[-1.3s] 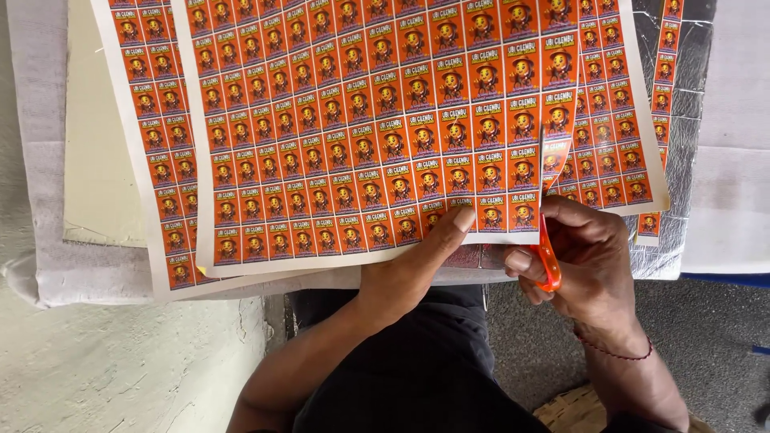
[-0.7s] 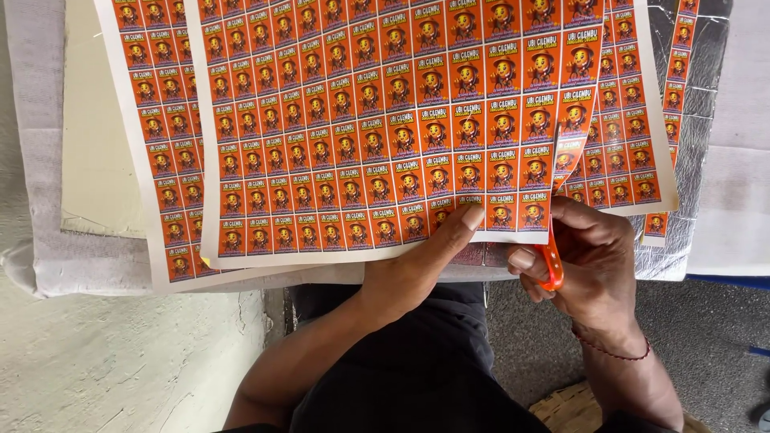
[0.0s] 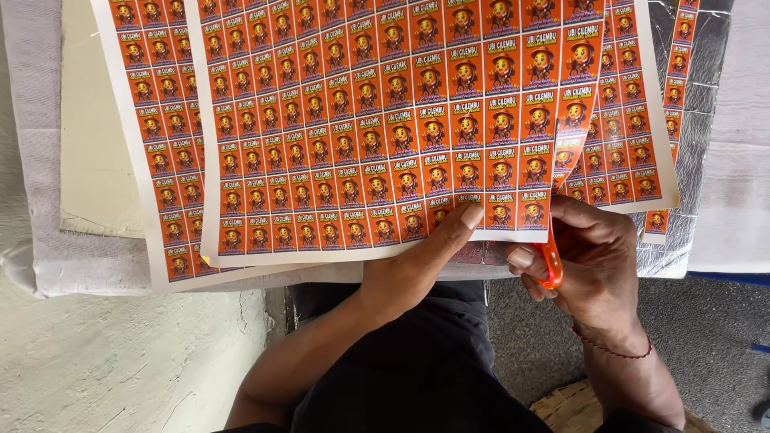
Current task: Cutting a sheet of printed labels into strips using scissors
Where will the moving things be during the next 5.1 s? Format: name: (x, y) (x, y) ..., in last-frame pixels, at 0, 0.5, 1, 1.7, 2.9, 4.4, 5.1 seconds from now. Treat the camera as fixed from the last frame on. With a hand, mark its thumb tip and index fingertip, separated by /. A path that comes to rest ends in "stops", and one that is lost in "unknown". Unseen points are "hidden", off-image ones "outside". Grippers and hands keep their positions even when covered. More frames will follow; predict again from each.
orange-handled scissors: (552, 229) (556, 223) (556, 220) (557, 221) (559, 214) (555, 209) (559, 204)
left hand: (453, 230)/(475, 205) (450, 234)/(476, 207) (481, 218)/(510, 239) (487, 221)/(511, 243) (486, 221)/(513, 244) (482, 219)/(517, 237) (485, 221)/(510, 258)
right hand: (510, 258)/(513, 208) (512, 255)/(520, 216) (512, 252)/(515, 214) (519, 253)/(518, 216) (525, 246)/(526, 202) (520, 242)/(520, 198) (524, 237)/(527, 187)

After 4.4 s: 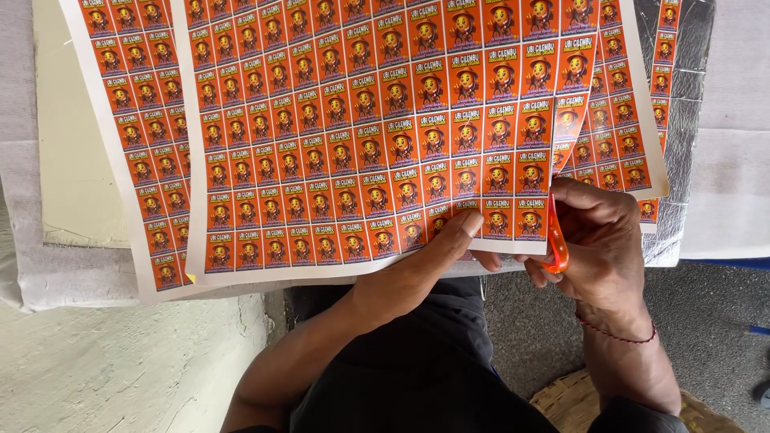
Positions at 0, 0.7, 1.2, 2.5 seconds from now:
left hand: (479, 221)/(514, 237) (483, 223)/(508, 259) (481, 224)/(516, 242) (483, 225)/(513, 254)
right hand: (517, 241)/(516, 196) (521, 236)/(524, 184) (520, 234)/(527, 184) (524, 226)/(529, 175)

